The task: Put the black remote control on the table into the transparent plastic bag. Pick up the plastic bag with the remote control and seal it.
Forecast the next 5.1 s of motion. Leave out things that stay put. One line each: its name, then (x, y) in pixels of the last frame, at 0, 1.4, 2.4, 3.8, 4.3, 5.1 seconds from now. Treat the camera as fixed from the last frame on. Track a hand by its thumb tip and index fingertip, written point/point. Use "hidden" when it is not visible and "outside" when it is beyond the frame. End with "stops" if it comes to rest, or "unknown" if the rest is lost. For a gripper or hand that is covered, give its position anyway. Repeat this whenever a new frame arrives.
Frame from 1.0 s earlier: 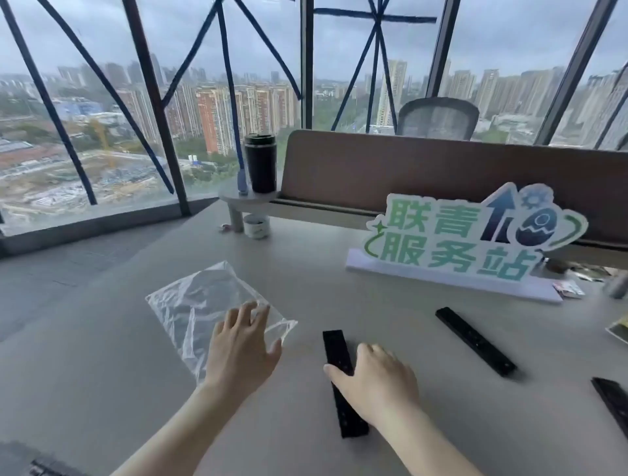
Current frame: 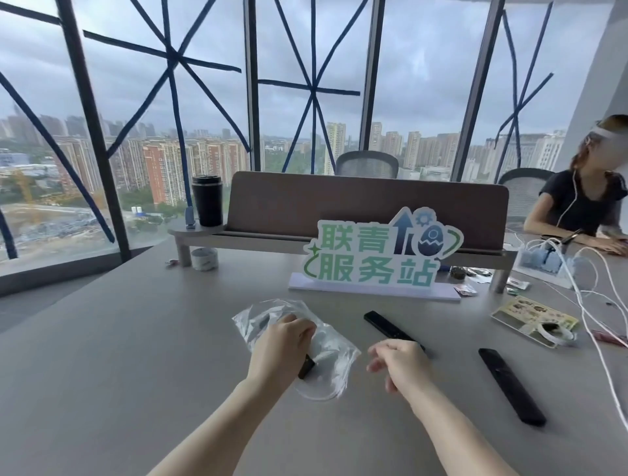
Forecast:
transparent plastic zip bag: (299, 348) (306, 358) (299, 362) (360, 366) (379, 368) (363, 367)
black remote control: (302, 363) (286, 336) (305, 384) (313, 414) (321, 406) (319, 434)
black remote control: (394, 333) (335, 369) hidden (375, 426) (373, 419) (381, 404)
black remote control: (511, 386) (511, 386) (329, 367) (335, 390) (344, 383) (311, 392)
left hand: (309, 329)/(310, 339) (332, 338)/(335, 350) (318, 346)/(322, 356) (279, 282)/(282, 286) (345, 268)/(353, 276) (343, 253)/(349, 262)
right hand: (381, 351)/(368, 357) (454, 376)/(440, 370) (348, 382)/(343, 394) (417, 246)/(403, 263) (360, 259)/(362, 258) (357, 246)/(358, 257)

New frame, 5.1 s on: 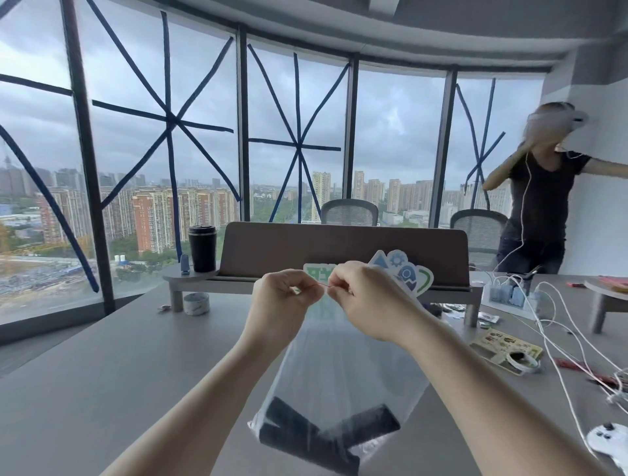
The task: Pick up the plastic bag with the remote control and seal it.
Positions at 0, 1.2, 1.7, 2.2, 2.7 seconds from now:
transparent plastic zip bag: (339, 383) (237, 356) (205, 356) (206, 314) (200, 330)
black remote control: (304, 447) (221, 429) (165, 406) (197, 367) hidden
black remote control: (361, 428) (249, 390) (191, 400) (225, 332) hidden
black remote control: (299, 427) (216, 405) (166, 378) (184, 352) hidden
left hand: (320, 289)/(324, 295) (178, 275)/(184, 269) (190, 285)/(199, 279) (176, 256)/(179, 252) (155, 316)/(162, 319)
right hand: (330, 282)/(332, 291) (381, 291)/(404, 310) (243, 351)/(265, 350) (264, 258)/(264, 267) (235, 329)/(239, 338)

